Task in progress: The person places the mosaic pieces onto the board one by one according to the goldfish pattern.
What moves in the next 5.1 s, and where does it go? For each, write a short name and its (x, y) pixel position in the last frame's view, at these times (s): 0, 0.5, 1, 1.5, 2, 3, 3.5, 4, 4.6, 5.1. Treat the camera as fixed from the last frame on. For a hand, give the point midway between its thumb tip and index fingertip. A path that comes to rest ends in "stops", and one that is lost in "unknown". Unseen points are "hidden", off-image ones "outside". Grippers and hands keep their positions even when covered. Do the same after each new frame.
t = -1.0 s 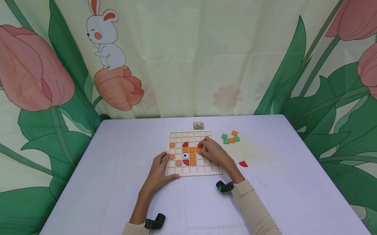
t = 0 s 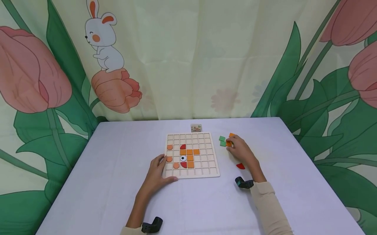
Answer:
orange square tile: (229, 144) (229, 145) (220, 148) (204, 155) (198, 158) stops
orange square tile: (232, 135) (232, 135) (232, 135) (232, 135) (232, 135) (232, 135) (232, 135) (229, 138) (229, 138) (218, 146)
right hand: (229, 145) (231, 146) (220, 149) (204, 156) (197, 159) (210, 145) (230, 135) (233, 138) (232, 139) (221, 146)

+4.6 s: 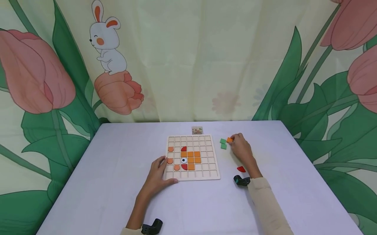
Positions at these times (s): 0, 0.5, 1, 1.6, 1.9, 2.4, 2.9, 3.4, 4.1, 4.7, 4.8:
orange square tile: (230, 140) (219, 148) (203, 161) (199, 165) stops
green square tile: (223, 146) (223, 146) (223, 146) (223, 146) (223, 146) (223, 146) (223, 146) (223, 146) (221, 148) (212, 144) (210, 145)
right hand: (233, 141) (222, 149) (205, 163) (200, 168) (200, 168) (200, 167) (220, 150) (227, 148) (224, 149) (215, 145) (212, 145)

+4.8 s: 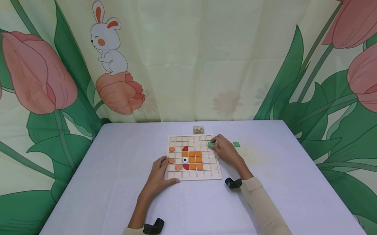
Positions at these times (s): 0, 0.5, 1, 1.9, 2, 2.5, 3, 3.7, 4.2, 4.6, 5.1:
green square tile: (211, 144) (205, 143) stops
green square tile: (224, 140) (224, 140) (224, 140) (223, 139) (223, 139) (223, 141) (215, 142) (205, 147) stops
right hand: (213, 145) (206, 143) (205, 143) (224, 139) (224, 140) (226, 142) (217, 143) (206, 148) (205, 149) (207, 146) (230, 139)

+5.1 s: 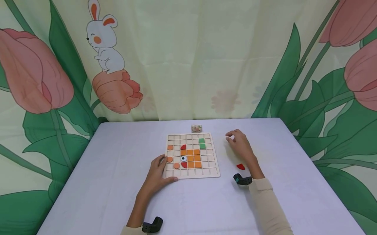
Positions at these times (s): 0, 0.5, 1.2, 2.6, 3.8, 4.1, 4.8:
green square tile: (236, 142) (236, 141) (231, 145) (209, 145) stops
right hand: (229, 138) (239, 143) (233, 146) (210, 146) (213, 143) (220, 146) (240, 167)

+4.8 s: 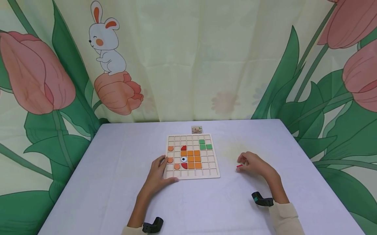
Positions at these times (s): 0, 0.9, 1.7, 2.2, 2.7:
red quarter-circle tile: (240, 166) (234, 162) (211, 163) (205, 164) (205, 164)
right hand: (240, 167) (234, 165) (211, 167) (205, 167) (204, 166)

